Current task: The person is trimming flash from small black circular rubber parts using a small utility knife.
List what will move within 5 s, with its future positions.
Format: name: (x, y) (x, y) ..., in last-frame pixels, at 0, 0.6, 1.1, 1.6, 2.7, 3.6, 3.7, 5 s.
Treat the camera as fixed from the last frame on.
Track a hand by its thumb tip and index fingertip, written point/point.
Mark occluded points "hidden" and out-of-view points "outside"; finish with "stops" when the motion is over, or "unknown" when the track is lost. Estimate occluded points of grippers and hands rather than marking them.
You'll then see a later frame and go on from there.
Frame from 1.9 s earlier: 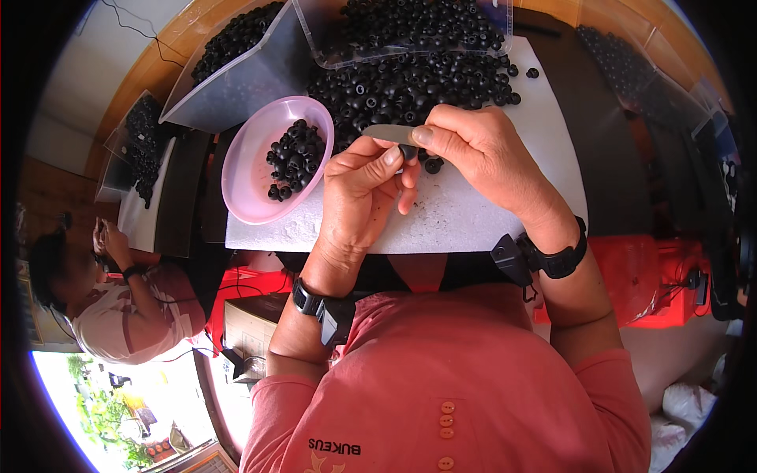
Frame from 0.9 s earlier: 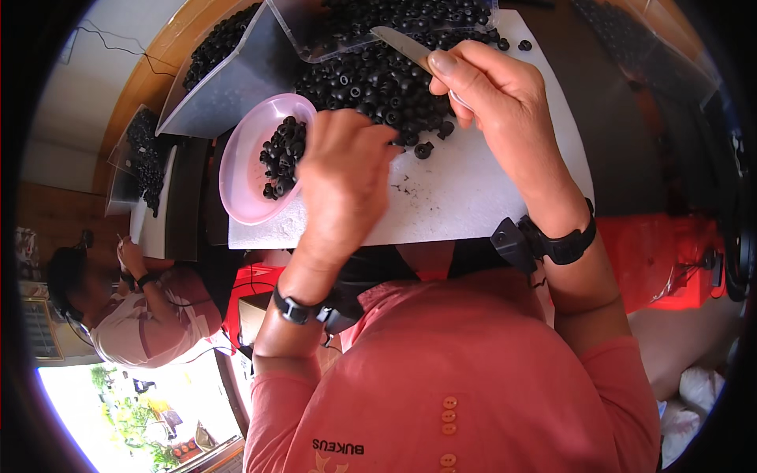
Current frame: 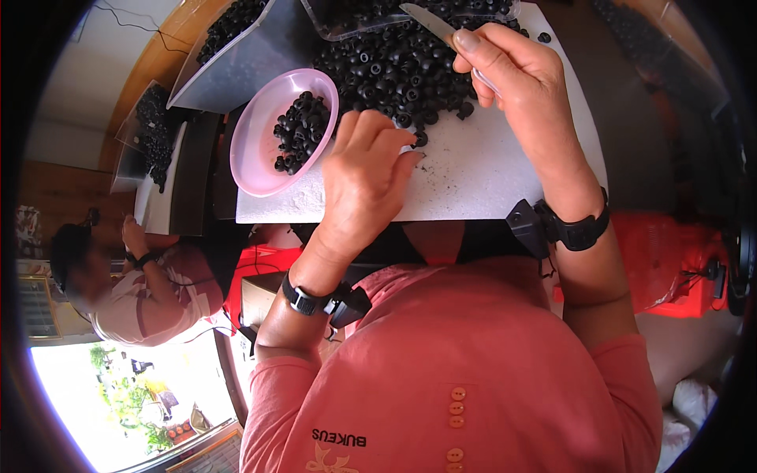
small utility knife: (450, 35) (418, 85) (415, 95) (412, 98) (411, 100) (410, 105) (411, 105) (414, 88)
small black rubber ring: (420, 140) (405, 118) (409, 112) (409, 115) (407, 116) (410, 123) (410, 123) (402, 110)
left hand: (408, 157)/(408, 140) (398, 124)/(403, 110) (397, 108)/(411, 105) (397, 112)/(410, 105) (392, 112)/(407, 107) (395, 116)/(410, 114) (395, 116)/(411, 114) (390, 108)/(403, 101)
right hand: (458, 36)/(460, 72) (428, 82)/(452, 105) (424, 91)/(443, 108) (423, 95)/(443, 111) (421, 97)/(441, 112) (418, 102)/(445, 118) (418, 103)/(444, 118) (422, 90)/(441, 106)

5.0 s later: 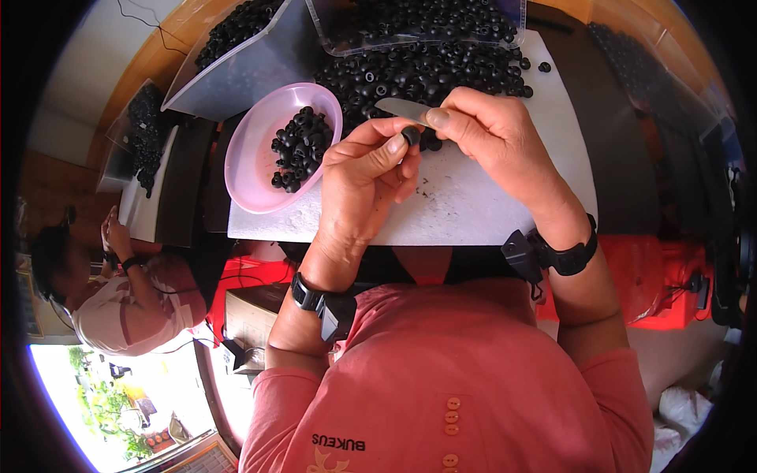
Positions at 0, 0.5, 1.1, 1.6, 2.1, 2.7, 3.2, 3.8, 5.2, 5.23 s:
small utility knife: (423, 115) (421, 126) (428, 109) (424, 112) (447, 79) (453, 78) (446, 80) (437, 85) (421, 121) (420, 122)
small black rubber ring: (410, 136) (420, 142) (416, 135) (422, 147) hidden hidden hidden hidden hidden hidden
small black rubber ring: hidden hidden hidden hidden (409, 145) (414, 150) (402, 166) (401, 163) (416, 136) (415, 136)
left hand: (398, 133)/(411, 126) (405, 138)/(419, 131) (404, 135)/(417, 120) (410, 145)/(420, 128) (301, 143)/(302, 121) (402, 160)/(412, 142) (391, 176)/(389, 163) (405, 180)/(389, 168) (400, 131)/(414, 131) (400, 131)/(414, 131)
right hand: (432, 117)/(447, 133) (430, 128)/(452, 144) (426, 123)/(450, 134) (419, 131)/(438, 139) (445, 92)/(451, 112) (452, 90)/(457, 109) (447, 92)/(455, 112) (441, 97)/(449, 116) (430, 123)/(445, 140) (429, 124)/(445, 140)

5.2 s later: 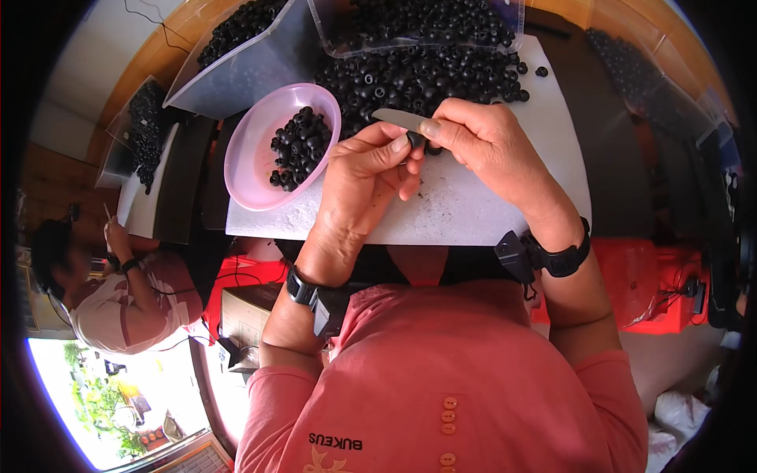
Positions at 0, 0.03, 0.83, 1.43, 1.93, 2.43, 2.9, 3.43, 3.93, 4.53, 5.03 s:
small utility knife: (420, 124) (419, 125) (404, 166) (432, 109) (424, 124) (422, 131) (420, 134) (419, 135) (416, 143) (451, 80) (447, 86)
small black rubber ring: (415, 138) (415, 139) (402, 133) (430, 145) (414, 143) (417, 146) (417, 149) (416, 151) (415, 157) hidden hidden
left hand: (399, 133)/(413, 133) (399, 133)/(414, 134) (389, 132)/(409, 127) (416, 140)/(430, 132) (398, 139)/(411, 135) (402, 141)/(415, 140) (399, 141)/(419, 140) (398, 144)/(422, 144) (399, 149)/(418, 148) (305, 141)/(301, 123) (392, 153)/(390, 142)
right hand: (429, 126)/(444, 143) (428, 127)/(444, 143) (419, 157)/(428, 163) (427, 128)/(447, 140) (434, 125)/(445, 142) (431, 131)/(446, 145) (429, 132)/(444, 145) (427, 135)/(447, 151) (423, 144)/(444, 157) (462, 83)/(464, 120) (458, 88)/(459, 120)

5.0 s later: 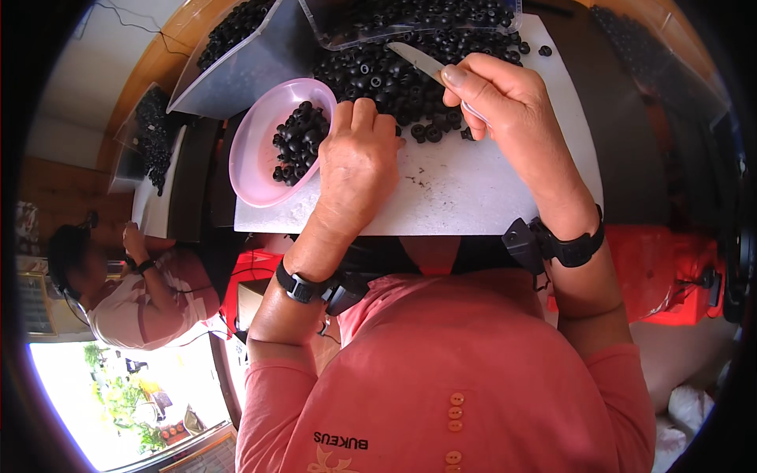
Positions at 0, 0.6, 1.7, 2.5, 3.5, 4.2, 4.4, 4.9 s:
small utility knife: (438, 71) (434, 76) (416, 120) (412, 122) (414, 115) (415, 120) stops
small black rubber ring: (396, 131) (397, 141) (410, 137) (404, 139) (404, 133) (406, 137) (407, 142) (401, 138)
left hand: (392, 143)/(388, 132) (395, 148)/(398, 131) (402, 134)/(415, 130) stops
right hand: (449, 72)/(454, 106) (445, 77)/(452, 109) (425, 118)/(442, 137) (421, 121)/(439, 135) (423, 114)/(438, 134) (422, 119)/(439, 135) (422, 123)/(443, 137) (423, 128)/(438, 143)

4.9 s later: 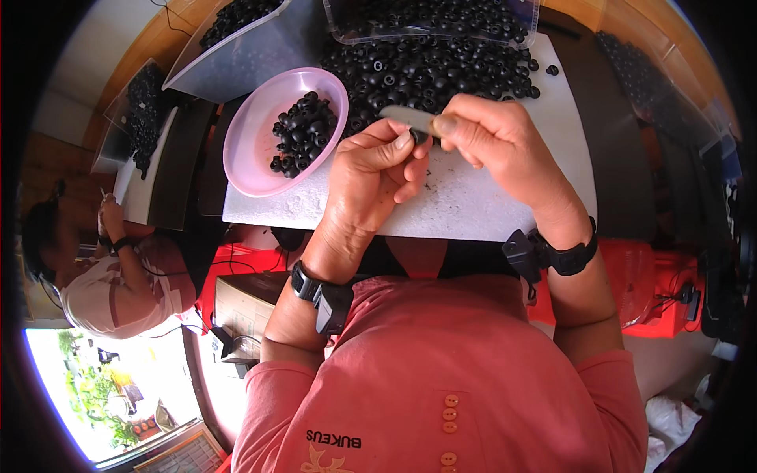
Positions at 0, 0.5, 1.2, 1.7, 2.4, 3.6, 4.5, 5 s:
small utility knife: (429, 122) (429, 128) (431, 125) (436, 107) (466, 72) (459, 78) (433, 114) (431, 116)
left hand: (404, 129)/(422, 129) (410, 136)/(426, 138) (405, 134)/(427, 133) (415, 134)/(434, 124) (305, 132)/(308, 109) (407, 141)/(414, 124) (412, 124)/(425, 119) (411, 124)/(425, 122)
right hand: (438, 128)/(447, 144) (437, 127)/(457, 144) (435, 137)/(447, 145) (427, 128)/(449, 138) (461, 91)/(471, 113) (453, 97)/(467, 114) (441, 110)/(446, 133) (440, 116)/(445, 135)

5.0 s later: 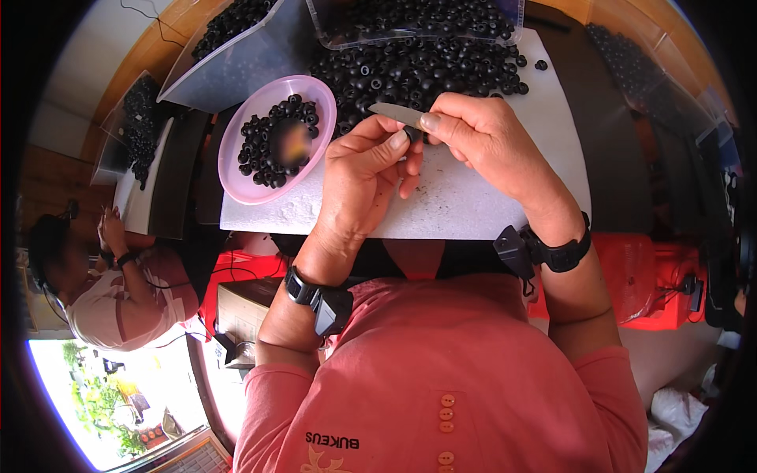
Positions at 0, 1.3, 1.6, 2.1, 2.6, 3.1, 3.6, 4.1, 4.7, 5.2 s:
small utility knife: (419, 119) (418, 112) (417, 119) (415, 128) (427, 104) (416, 108) (413, 121) stops

